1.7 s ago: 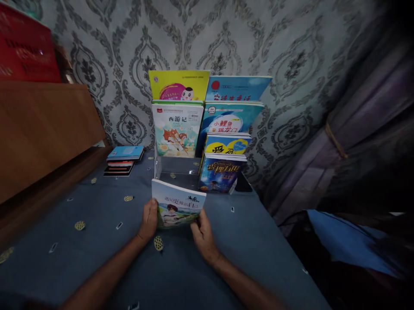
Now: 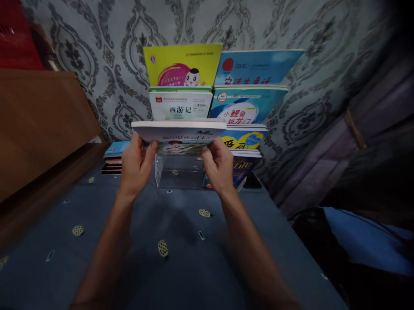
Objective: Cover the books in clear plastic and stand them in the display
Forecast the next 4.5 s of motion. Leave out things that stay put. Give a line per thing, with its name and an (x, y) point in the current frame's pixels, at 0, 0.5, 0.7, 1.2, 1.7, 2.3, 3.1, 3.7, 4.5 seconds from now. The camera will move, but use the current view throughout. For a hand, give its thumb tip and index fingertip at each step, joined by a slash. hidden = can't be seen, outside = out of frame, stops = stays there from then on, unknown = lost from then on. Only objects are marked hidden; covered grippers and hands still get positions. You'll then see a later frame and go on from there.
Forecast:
paperback with boy on cover: (179, 139) (176, 144) (174, 145) (173, 150) (174, 148) (175, 147) (176, 147) (175, 148) (173, 153)
left hand: (156, 141)/(154, 139) (160, 143)/(157, 144) (160, 143)/(157, 146) (159, 147)/(157, 151) (156, 150)/(155, 151) (158, 150)/(159, 142) (160, 151)/(158, 138) (157, 149)/(158, 136) (154, 144)/(149, 129)
right hand: (203, 147)/(197, 145) (197, 148)/(191, 145) (195, 151)/(189, 146) (192, 155)/(187, 151) (192, 156)/(193, 145) (191, 156)/(192, 143) (191, 157)/(191, 141) (195, 156)/(192, 140) (195, 154)/(188, 145)

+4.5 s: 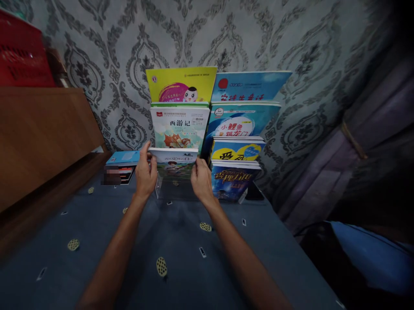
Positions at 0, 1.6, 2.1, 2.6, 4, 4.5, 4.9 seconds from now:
paperback with girl on cover and light blue back: (124, 158) (125, 158) (126, 158) (127, 158) (122, 207) (128, 233) (147, 255)
left hand: (154, 156)/(150, 141) (134, 163)/(136, 161) unknown
right hand: (195, 166)/(188, 157) (228, 153)/(215, 149) (233, 153)/(218, 148) (234, 152)/(220, 149) (162, 210)/(150, 212) (172, 240)/(164, 230) (192, 238)/(184, 224)

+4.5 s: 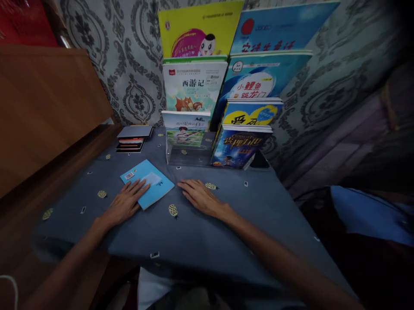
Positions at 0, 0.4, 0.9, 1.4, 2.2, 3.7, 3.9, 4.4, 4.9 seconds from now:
paperback with girl on cover and light blue back: (148, 183) (167, 195) (224, 207) (250, 210) (250, 210) (250, 210) (250, 210) (242, 209) (248, 208)
left hand: (140, 200)/(150, 186) (155, 211)/(167, 196) (196, 224)/(213, 211) (203, 213)/(204, 181) unknown
right hand: (184, 192)/(176, 186) (200, 193)/(193, 184) (225, 185)/(220, 177) (240, 181)/(234, 177) (240, 183)/(236, 176) (203, 190)/(196, 179) (211, 189)/(207, 180) (229, 180)/(221, 172) (231, 178)/(222, 172)

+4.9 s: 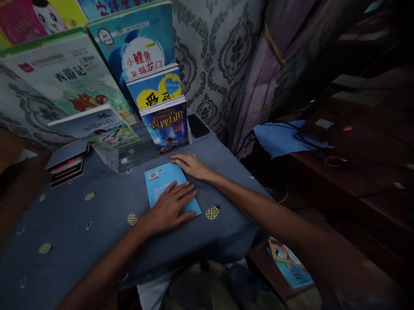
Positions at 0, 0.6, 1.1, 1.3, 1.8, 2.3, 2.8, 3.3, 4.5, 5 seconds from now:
paperback with girl on cover and light blue back: (171, 190) (169, 178) (168, 174) (168, 174) (168, 179) stops
left hand: (193, 211)/(197, 191) (191, 202)/(197, 184) (190, 196)/(195, 180) (189, 194)/(194, 176) (178, 171)/(184, 165) (181, 195)/(194, 191) (179, 200)/(194, 196) (156, 215)/(170, 207) (143, 174)/(150, 168) (145, 174)/(151, 166)
right hand: (175, 160)/(168, 157) (175, 157)/(168, 155) (176, 156)/(168, 154) (176, 154)/(169, 152) (174, 154)/(168, 151) (174, 156)/(168, 152) (172, 168)/(166, 158) (171, 170)/(166, 161) (166, 178)/(161, 169) (165, 170)/(165, 157)

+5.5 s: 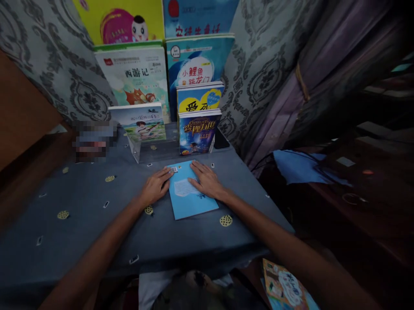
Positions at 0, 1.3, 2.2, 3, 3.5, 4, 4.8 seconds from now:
paperback with girl on cover and light blue back: (191, 189) (188, 189) (183, 183) stops
left hand: (170, 181)/(175, 174) (162, 178)/(163, 190) (165, 173)/(165, 171) (164, 173)/(166, 168) (172, 172)/(176, 166) (194, 180)/(200, 174) (198, 219)/(209, 206)
right hand: (189, 179)/(189, 166) (208, 213)/(200, 203) (200, 184)/(205, 190) (177, 171)/(175, 162) (193, 155)/(186, 152) (194, 154)/(186, 153) (190, 166)/(184, 160)

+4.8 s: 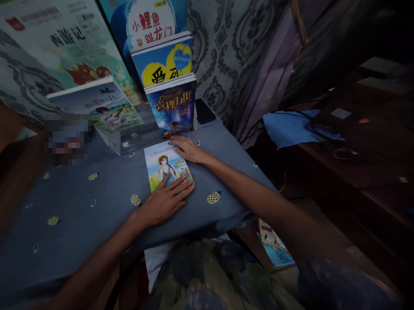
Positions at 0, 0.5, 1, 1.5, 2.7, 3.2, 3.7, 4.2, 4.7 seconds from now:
paperback with girl on cover and light blue back: (168, 167) (164, 172) (155, 176) (157, 174) (157, 173) (156, 173) (156, 174) (155, 171) (152, 172)
left hand: (185, 201)/(195, 187) (151, 196)/(162, 185) (151, 179)/(155, 172) (179, 177)/(176, 170) (177, 175)/(177, 171) (178, 177)/(177, 171) (177, 180)/(177, 171) (156, 196)/(158, 179) (164, 201)/(166, 183)
right hand: (174, 148)/(167, 143) (177, 149)/(174, 147) (181, 156)/(180, 163) (183, 154)/(178, 160) (181, 151)/(180, 163) (183, 166)/(178, 165) (185, 173)/(179, 172) (186, 166)/(179, 168) (179, 151)/(168, 152)

